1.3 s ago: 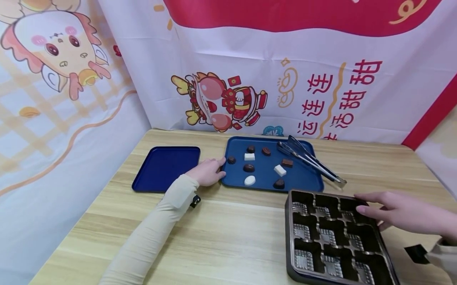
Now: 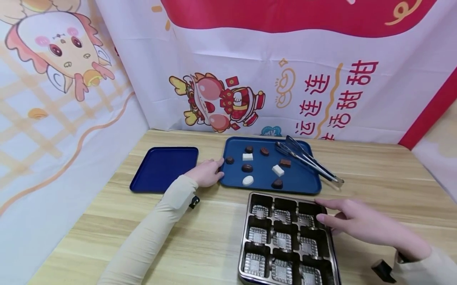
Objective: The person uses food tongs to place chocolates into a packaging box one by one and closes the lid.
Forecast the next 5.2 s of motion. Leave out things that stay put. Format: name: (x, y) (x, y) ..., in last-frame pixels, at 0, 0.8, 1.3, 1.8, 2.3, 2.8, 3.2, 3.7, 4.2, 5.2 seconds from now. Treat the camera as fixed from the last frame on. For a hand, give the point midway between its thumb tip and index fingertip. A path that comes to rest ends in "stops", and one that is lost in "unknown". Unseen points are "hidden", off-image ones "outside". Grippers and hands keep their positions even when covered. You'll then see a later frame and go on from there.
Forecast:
nine-compartment chocolate box: (286, 237) (273, 241) (261, 238) (257, 234) stops
metal food tongs: (306, 161) (306, 161) (306, 161) (306, 161) (306, 161) (305, 158) (305, 158) (305, 156) (306, 156) (310, 151)
left hand: (221, 165) (222, 165) (227, 160) (232, 180) (231, 194) stops
right hand: (311, 207) (295, 206) (285, 204) (304, 180) (321, 165) (315, 170) (311, 171) (314, 167) (315, 166) (316, 159)

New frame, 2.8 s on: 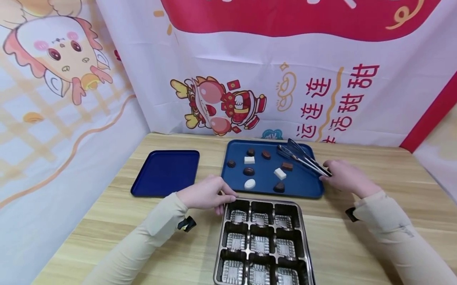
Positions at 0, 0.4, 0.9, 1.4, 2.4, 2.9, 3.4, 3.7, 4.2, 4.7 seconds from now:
metal food tongs: (308, 162) (307, 161) (308, 160) (309, 159) (312, 155) (313, 153) (312, 158) (312, 161) stops
right hand: (317, 173) (313, 174) (316, 170) (317, 169) (318, 163) (321, 161) (321, 164) (320, 166) (320, 168) (317, 166)

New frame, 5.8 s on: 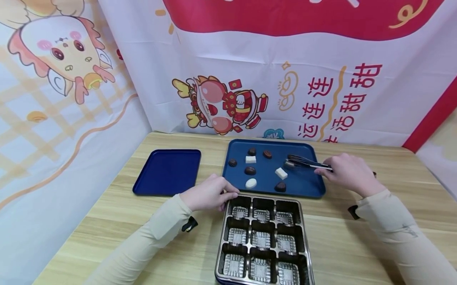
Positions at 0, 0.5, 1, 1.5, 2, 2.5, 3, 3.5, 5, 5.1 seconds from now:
metal food tongs: (317, 165) (318, 165) (318, 164) (317, 163) (314, 161) (307, 162) (297, 173) (282, 192) (272, 203) (272, 203)
rectangular brown chocolate: (289, 165) (290, 164) (290, 162) (288, 161) (285, 160) (274, 159) (261, 172) (246, 193) (242, 213) (242, 215)
right hand: (315, 170) (317, 170) (318, 170) (317, 169) (315, 168) (308, 169) (297, 177) (285, 193) (279, 207) (278, 208)

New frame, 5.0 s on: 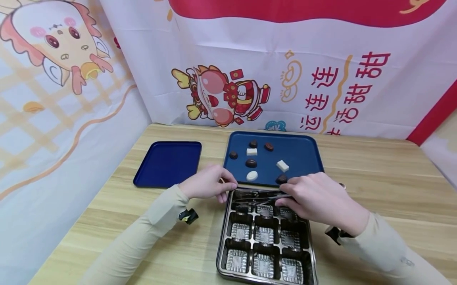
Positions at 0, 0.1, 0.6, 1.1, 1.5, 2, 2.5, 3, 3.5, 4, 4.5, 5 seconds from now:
metal food tongs: (275, 197) (275, 197) (292, 178) (310, 164) (315, 170) (312, 173) (310, 174) (309, 173) (308, 173) (308, 173) (313, 166) (315, 165)
teardrop dark chocolate: (281, 180) (281, 180) (281, 180) (281, 180) (281, 180) (281, 180) (281, 180) (281, 180) (279, 178) (278, 178) (281, 169) (278, 168)
right hand: (282, 202) (281, 202) (294, 182) (314, 172) (321, 177) (314, 178) (312, 181) (313, 181) (311, 180) (313, 179) (321, 175) (317, 172)

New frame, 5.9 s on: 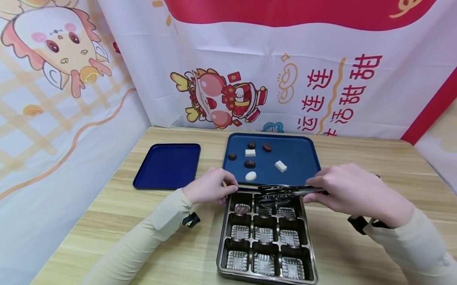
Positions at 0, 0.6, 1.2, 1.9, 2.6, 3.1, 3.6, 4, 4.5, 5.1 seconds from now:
metal food tongs: (301, 192) (295, 198) (295, 199) (303, 170) (291, 156) (275, 154) (274, 158) (275, 158) (289, 156) (299, 153)
teardrop dark chocolate: (264, 201) (263, 207) (264, 210) stops
oval dark chocolate: (250, 164) (250, 164) (250, 164) (250, 164) (250, 164) (250, 164) (251, 163) (252, 163) (262, 160) (269, 154)
right hand: (308, 199) (303, 203) (302, 203) (304, 173) (292, 164) (276, 160) (275, 164) (280, 164) (287, 160) (299, 159)

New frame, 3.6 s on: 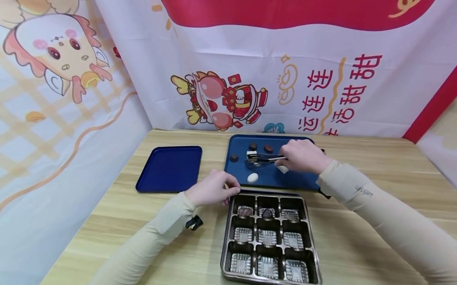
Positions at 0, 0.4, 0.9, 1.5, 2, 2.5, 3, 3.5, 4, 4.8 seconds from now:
metal food tongs: (276, 159) (277, 159) (291, 157) (300, 154) (304, 157) (310, 159) (325, 162) (330, 178) (334, 197) (325, 202)
oval dark chocolate: (253, 165) (254, 165) (263, 161) (271, 156) (273, 158) (277, 159) (285, 163) (286, 180) (290, 204) (288, 211)
right hand: (277, 165) (282, 165) (288, 161) (301, 160) (304, 162) (310, 164) (326, 166) (331, 181) (335, 204) (331, 210)

